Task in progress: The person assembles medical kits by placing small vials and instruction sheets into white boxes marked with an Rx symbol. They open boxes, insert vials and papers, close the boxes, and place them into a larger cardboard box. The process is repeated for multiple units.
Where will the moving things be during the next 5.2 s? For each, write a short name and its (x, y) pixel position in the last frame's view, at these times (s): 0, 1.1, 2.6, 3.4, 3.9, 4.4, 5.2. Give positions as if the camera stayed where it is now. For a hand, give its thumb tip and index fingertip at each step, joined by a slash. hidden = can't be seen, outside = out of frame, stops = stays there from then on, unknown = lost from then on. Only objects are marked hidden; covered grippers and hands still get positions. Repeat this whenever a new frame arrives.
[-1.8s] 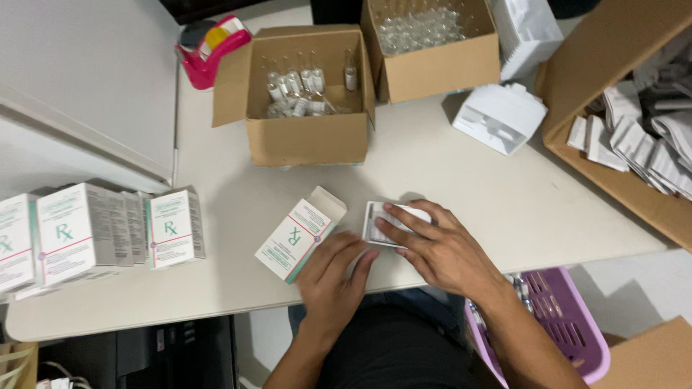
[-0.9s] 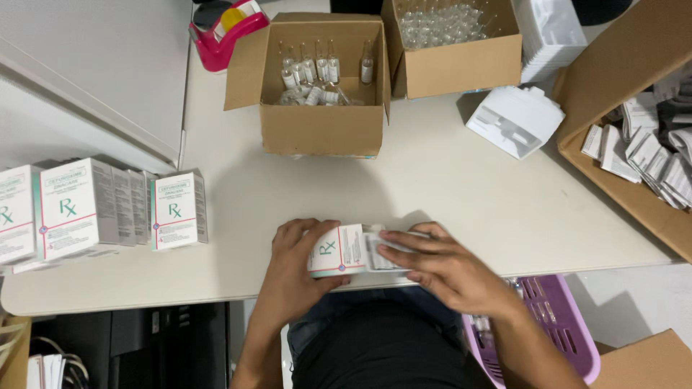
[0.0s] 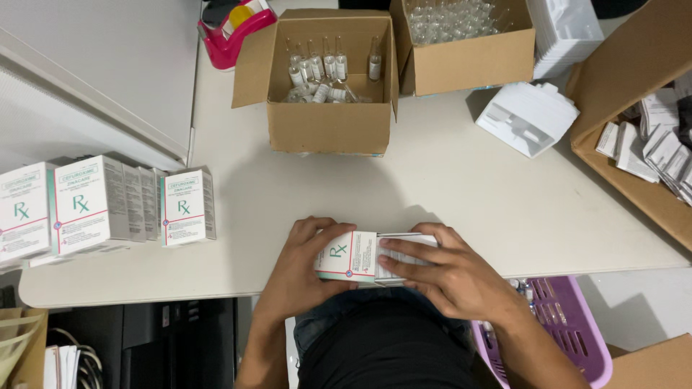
white tray with instruction leaflet: (407, 256) (447, 236) (413, 249) (395, 246) (396, 244) (394, 241) (388, 240)
left hand: (352, 292)/(351, 227) (357, 279)/(351, 219) (357, 283)/(353, 221) (356, 279)/(351, 217) (357, 278)/(351, 217) (359, 276)/(351, 215) (361, 275)/(351, 215)
right hand: (408, 286)/(385, 263) (449, 262)/(436, 239) (413, 278)/(396, 256) (388, 278)/(382, 250) (407, 255)/(395, 245) (411, 264)/(399, 229) (403, 250)/(400, 236)

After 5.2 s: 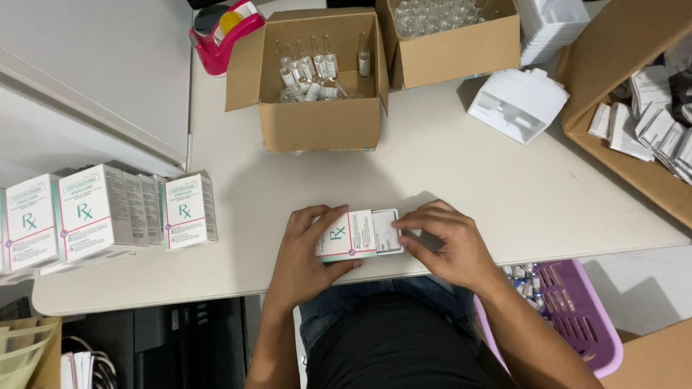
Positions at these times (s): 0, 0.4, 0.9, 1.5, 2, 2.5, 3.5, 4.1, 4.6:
left hand: (361, 267)/(347, 209) (361, 265)/(347, 209) (362, 265)/(348, 208) (363, 280)/(354, 217) (367, 280)/(360, 221) (365, 278)/(360, 219) stops
right hand: (401, 241)/(397, 227) (398, 245)/(397, 231) (396, 264)/(385, 238) (395, 273)/(385, 223) (392, 252)/(391, 232) (390, 268)/(388, 231) (389, 260)/(394, 217) (387, 263)/(389, 238) (392, 274)/(384, 240)

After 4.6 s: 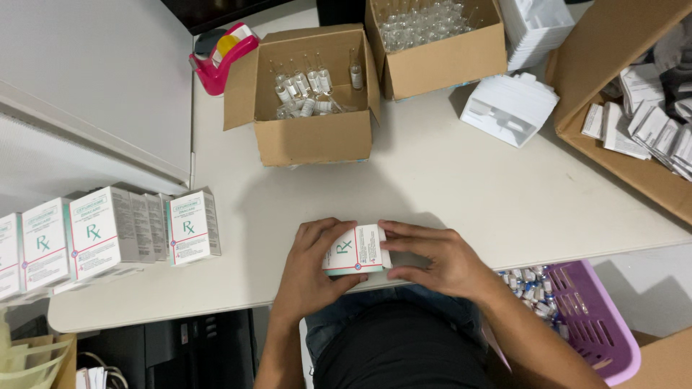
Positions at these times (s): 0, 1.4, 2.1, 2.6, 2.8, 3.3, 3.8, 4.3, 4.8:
white Rx carton: (355, 250) (403, 244) (268, 251) (159, 261) (159, 261) hidden hidden hidden hidden
purple basket of vials: (563, 321) (563, 321) (563, 321) (563, 321) (563, 321) (563, 321) (563, 321) (538, 283) (510, 277)
large cardboard box of empty Rx cartons: (666, 363) (666, 363) (666, 363) (666, 363) (666, 363) (666, 363) (666, 363) outside outside
left hand: (365, 280)/(354, 224) (411, 292)/(375, 205) (292, 291)/(227, 247) (167, 308)/(138, 314) (162, 310)/(147, 320) (463, 283)/(470, 256) (518, 330)/(527, 312) (458, 311)/(457, 297) (437, 298)/(438, 280)
right hand: (391, 280)/(382, 246) (419, 217)/(404, 202) (294, 290)/(265, 223) (194, 291)/(186, 259) (209, 295)/(199, 273) (480, 255)/(484, 240) (549, 352)/(578, 357) (520, 362)/(539, 364) (514, 359)/(542, 367)

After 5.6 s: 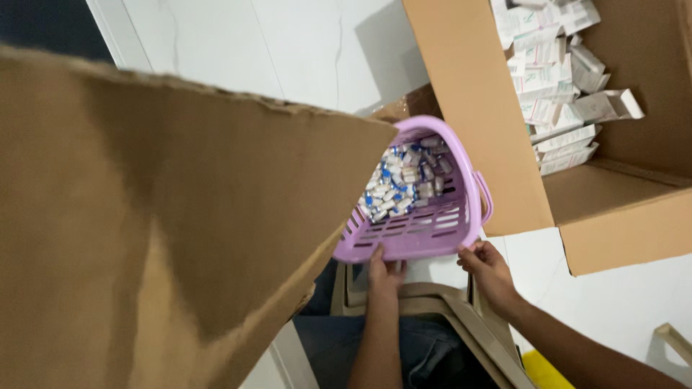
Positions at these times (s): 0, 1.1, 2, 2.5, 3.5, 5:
white Rx carton: hidden hidden hidden hidden (473, 47) outside
purple basket of vials: (402, 190) (394, 196) (379, 206) outside stops
large cardboard box of empty Rx cartons: (573, 108) (573, 108) (573, 108) (566, 88) (530, 303) (530, 303)
left hand: (382, 241)/(386, 240) (382, 246)/(379, 238) (361, 245)/(363, 242) (412, 228)/(364, 222) (440, 220)/(434, 207) outside
right hand: (459, 245)/(464, 249) (459, 202)/(466, 189) (447, 227)/(450, 209) (487, 168)/(495, 164) (463, 53)/(491, 28) outside

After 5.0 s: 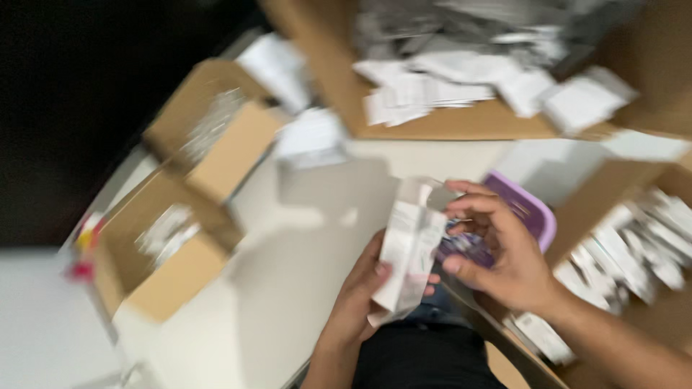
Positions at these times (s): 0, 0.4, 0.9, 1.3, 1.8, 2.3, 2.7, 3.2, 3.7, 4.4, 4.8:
white Rx carton: (411, 251) (244, 316) (281, 332) (294, 354) (311, 355) (310, 366) (306, 371) (313, 370) (253, 346) (242, 351) (232, 365)
left hand: (390, 262)/(402, 221) (264, 347)/(241, 282) (289, 352)/(251, 334) (294, 339)/(265, 324) (293, 327)/(280, 325) (288, 328)/(277, 318) (280, 333)/(278, 324) (282, 328)/(285, 328) outside/(208, 363) (267, 358)/(221, 345) (262, 359)/(207, 371)
right hand: (448, 262)/(453, 208) (314, 320)/(285, 287) (308, 278)/(304, 259) (316, 306)/(317, 285) (309, 301)/(300, 289) (313, 301)/(306, 298) (314, 320)/(306, 311) (314, 314)/(307, 312) (310, 364)/(317, 367) (302, 363)/(272, 314) (299, 360)/(276, 344)

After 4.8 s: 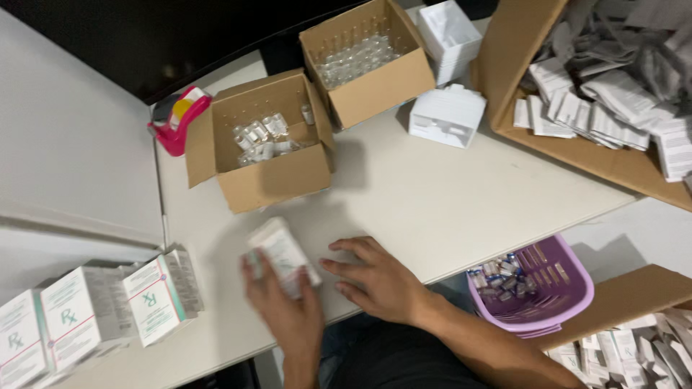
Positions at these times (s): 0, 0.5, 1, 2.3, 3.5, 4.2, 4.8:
white Rx carton: (283, 257) (255, 274) (255, 274) (255, 274) (255, 274) (255, 274) hidden
stack of white plastic trays: (447, 116) (431, 116) (425, 153) (419, 150) (410, 148) stops
single white plastic tray: hidden hidden hidden hidden (433, 205) (399, 225) (399, 225)
left hand: (301, 270)/(255, 251) (418, 203)/(426, 164) (413, 181)/(416, 145) (412, 165)/(410, 142) (404, 156)/(393, 129) (492, 256)/(487, 212) (503, 312)/(505, 291)
right hand: (341, 286)/(330, 261) (443, 137)/(432, 113) (435, 167)/(437, 172) (426, 176)/(428, 177) (441, 192)/(443, 184) (507, 215)/(498, 219) (477, 317)/(481, 305)

